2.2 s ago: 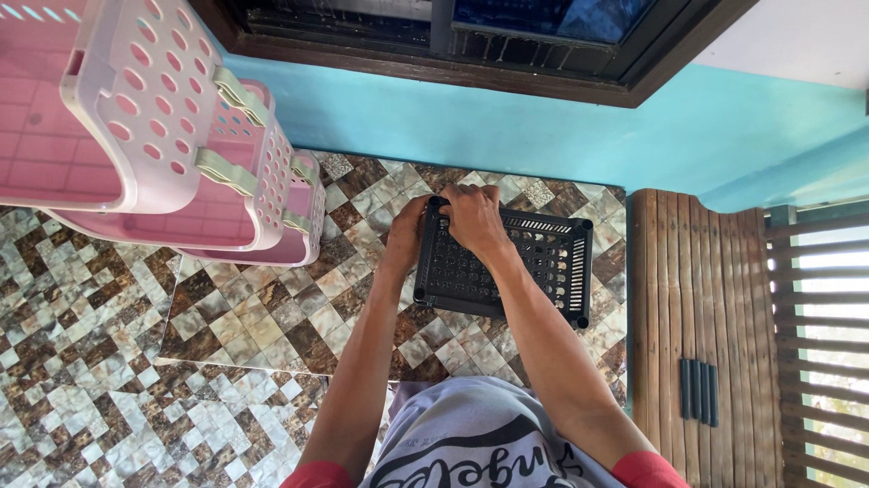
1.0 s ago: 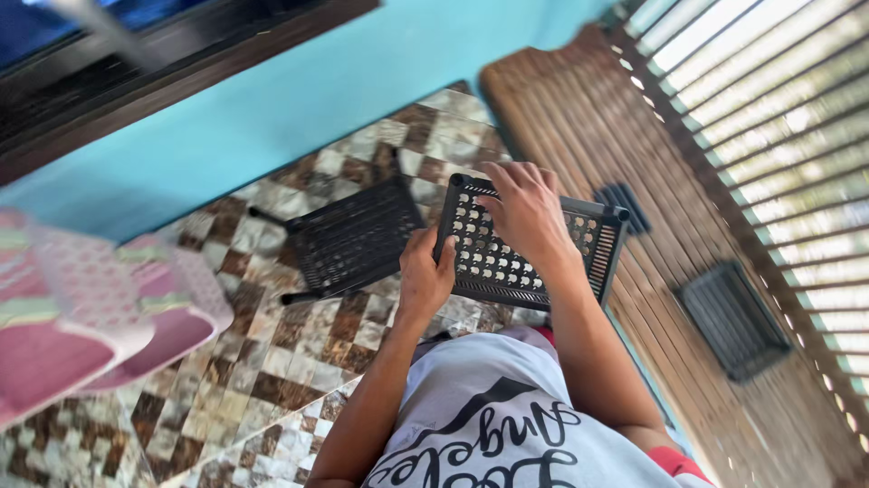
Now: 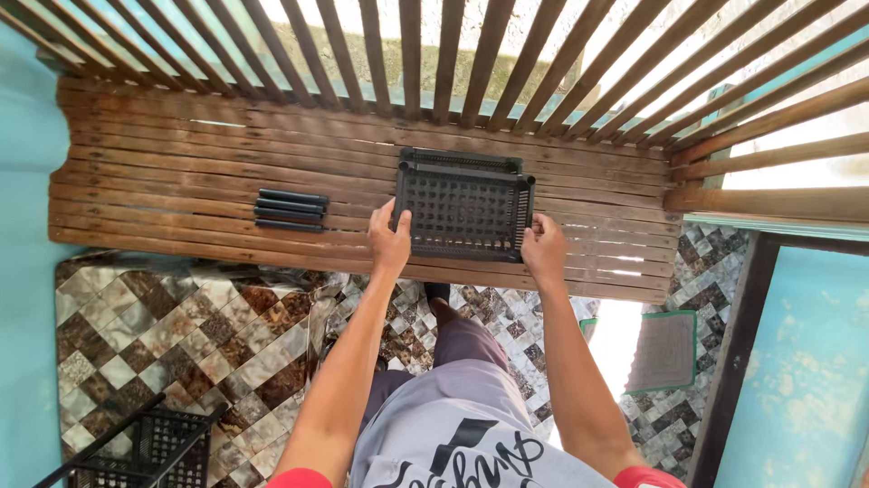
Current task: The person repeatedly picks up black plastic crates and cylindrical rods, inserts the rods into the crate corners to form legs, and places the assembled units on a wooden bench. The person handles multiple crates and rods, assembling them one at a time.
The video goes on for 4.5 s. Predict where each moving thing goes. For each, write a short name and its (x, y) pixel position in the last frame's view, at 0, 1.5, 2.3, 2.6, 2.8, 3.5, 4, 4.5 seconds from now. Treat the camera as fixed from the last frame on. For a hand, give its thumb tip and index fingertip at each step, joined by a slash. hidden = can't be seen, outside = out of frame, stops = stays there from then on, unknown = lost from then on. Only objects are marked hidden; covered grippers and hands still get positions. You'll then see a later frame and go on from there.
black perforated plastic crate: (466, 214) (555, 113) stops
black plastic rod: (171, 435) (171, 435) outside (176, 487) outside outside (197, 449) (302, 224)
left hand: (406, 213)/(396, 199) (267, 395)/(257, 382) outside outside outside outside outside/(200, 475) (323, 255)/(323, 240)
right hand: (527, 229)/(533, 216) (261, 386)/(244, 380) outside outside outside outside outside/(159, 475) (298, 250)/(292, 233)

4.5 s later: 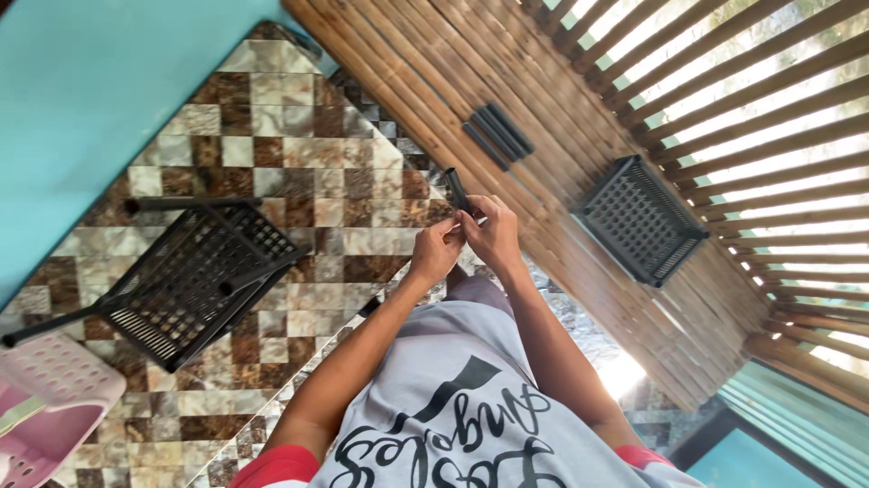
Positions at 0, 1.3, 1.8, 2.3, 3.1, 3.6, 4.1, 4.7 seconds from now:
black plastic rod: (459, 195) (483, 172) stops
black plastic rod: (261, 272) (261, 272) (261, 272) (272, 249) (272, 257) (273, 254) (270, 259) (315, 232)
left hand: (463, 229)/(466, 218) (439, 225)/(441, 214) (277, 305)/(262, 298) (282, 273)/(265, 265) (283, 273)/(266, 267) (281, 272)/(266, 264) (281, 270)/(269, 265) (315, 250)/(310, 235)
right hand: (458, 213)/(464, 198) (441, 191)/(440, 182) (260, 307)/(262, 276) (242, 284)/(241, 263) (251, 286)/(244, 276) (251, 281)/(246, 254) (254, 280)/(252, 260) (333, 253)/(324, 236)

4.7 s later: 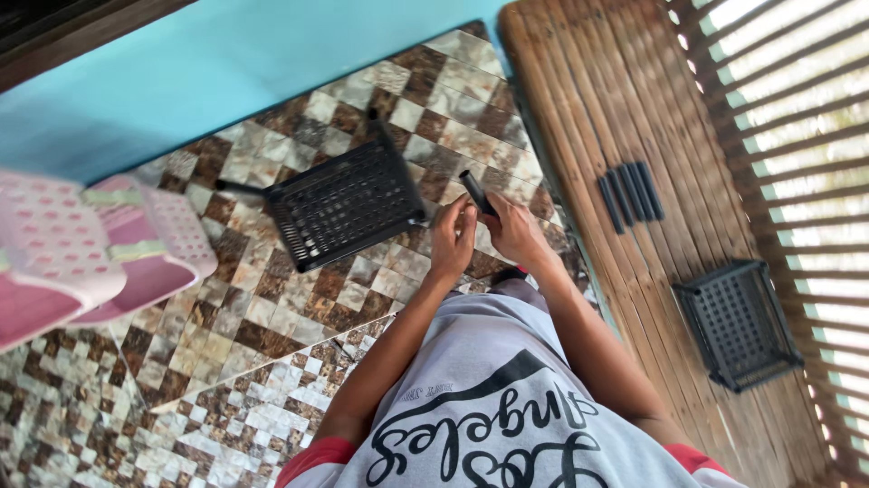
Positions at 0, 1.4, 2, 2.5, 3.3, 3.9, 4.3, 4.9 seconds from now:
black plastic rod: (477, 194) (584, 182) (626, 198) stops
black plastic rod: (377, 126) (377, 126) (377, 126) (377, 126) (412, 160) (416, 165) (436, 174) (589, 160)
left hand: (473, 208)/(469, 195) (576, 198)/(560, 193) (556, 214)/(559, 215) (434, 195)/(433, 181) (410, 180)/(408, 168) (420, 185)/(414, 174) (437, 194)/(429, 176) (579, 208)/(581, 194)
right hand: (486, 217)/(484, 200) (589, 196)/(599, 185) (572, 208)/(572, 203) (442, 168)/(442, 150) (396, 168)/(410, 159) (413, 180)/(405, 155) (434, 177)/(436, 135) (583, 185)/(593, 173)

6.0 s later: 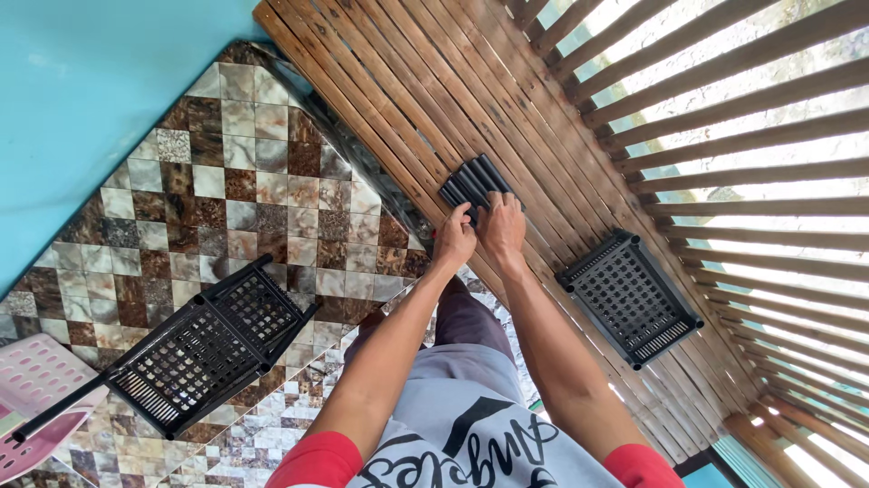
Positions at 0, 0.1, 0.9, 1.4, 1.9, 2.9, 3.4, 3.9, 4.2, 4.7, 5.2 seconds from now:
black plastic rod: (474, 188) (475, 188) (515, 177) (515, 177) (515, 177) (515, 177) (515, 177) hidden hidden hidden hidden
black plastic rod: (60, 408) (60, 408) (60, 408) (60, 408) (48, 383) (107, 394) (379, 318) (506, 224) (511, 196) (508, 195) (511, 213)
left hand: (465, 224)/(465, 204) (466, 223)/(469, 204) (218, 400)/(192, 383) (74, 450)/(52, 446) (72, 397)/(65, 385) (128, 409)/(134, 390) (397, 322)/(386, 311) (506, 228)/(501, 226) (501, 223)/(496, 214) (500, 228)/(496, 212) (434, 310)/(436, 302)
right hand: (480, 211)/(488, 197) (480, 212)/(486, 199) (207, 392)/(190, 382) (51, 451)/(33, 435) (29, 421)/(29, 400) (158, 411)/(103, 391) (389, 329)/(402, 315) (506, 237)/(511, 223) (508, 207)/(517, 194) (510, 196)/(518, 185) (435, 246)/(430, 241)

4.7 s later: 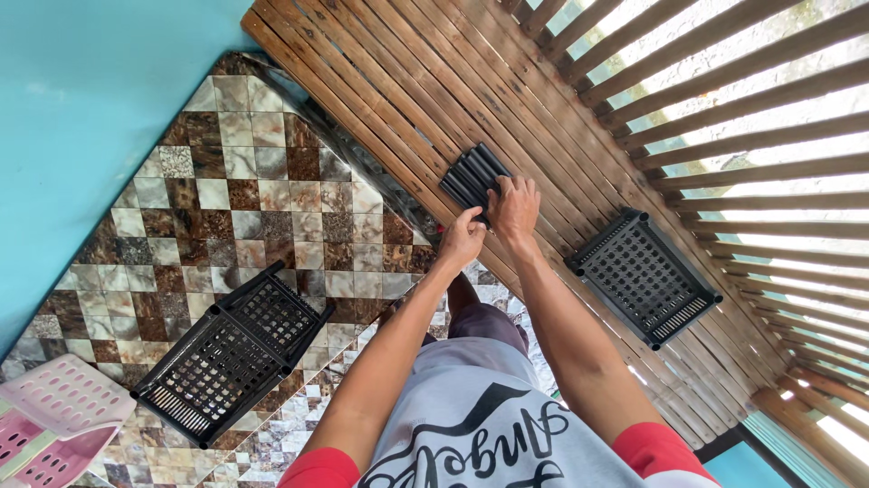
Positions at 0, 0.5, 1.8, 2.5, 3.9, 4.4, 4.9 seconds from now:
black perforated plastic crate: (212, 375) (212, 375) (202, 352) (180, 371) (185, 368) (181, 369) (180, 383)
black plastic rod: (486, 191) (484, 212) hidden hidden hidden hidden hidden
left hand: (483, 225)/(479, 208) (416, 312)/(418, 304) (314, 331)/(318, 333) (193, 432)/(164, 436) (113, 387)/(95, 376) (115, 392)/(97, 379) (90, 406)/(69, 401)
right hand: (490, 191)/(498, 179) (411, 249)/(405, 244) (257, 358)/(276, 352) (175, 463)/(162, 454) (105, 384)/(92, 382) (104, 391)/(85, 387) (191, 320)/(179, 308)

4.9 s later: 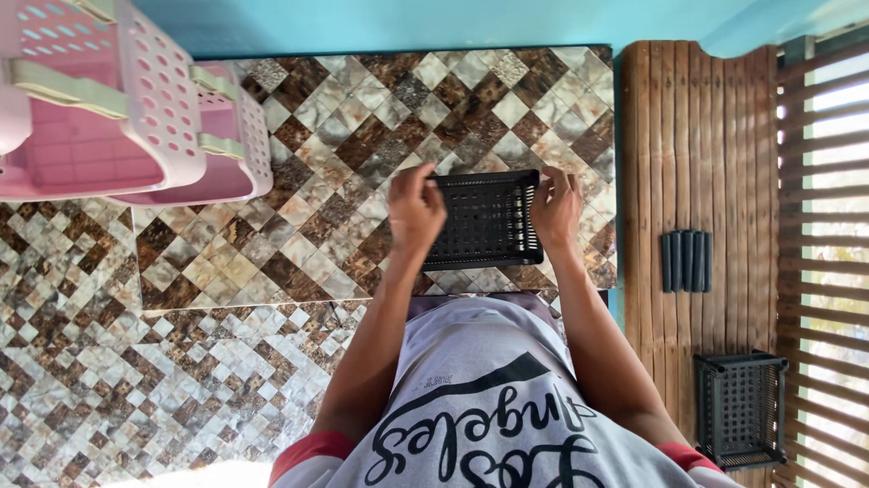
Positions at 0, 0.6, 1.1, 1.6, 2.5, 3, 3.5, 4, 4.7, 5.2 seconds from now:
black perforated plastic crate: (481, 220) (464, 228) (461, 227) (468, 218) (463, 202) (464, 202) (468, 203) (468, 205) (491, 206) (623, 292)
left hand: (428, 181)/(431, 165) (547, 198)/(530, 210) (543, 200)/(525, 208) (548, 190)/(527, 205) (403, 251)/(397, 243) (404, 254)/(398, 235) (393, 192)/(389, 161) (401, 176)/(401, 158) (388, 188)/(388, 167) (543, 267)/(554, 235)
right hand: (547, 185)/(548, 171) (527, 198)/(528, 177) (531, 199)/(538, 172) (537, 219)/(549, 188) (416, 255)/(412, 248) (419, 249)/(419, 248) (416, 257)/(409, 244) (414, 176)/(413, 162) (450, 157)/(448, 145) (609, 240)/(627, 214)

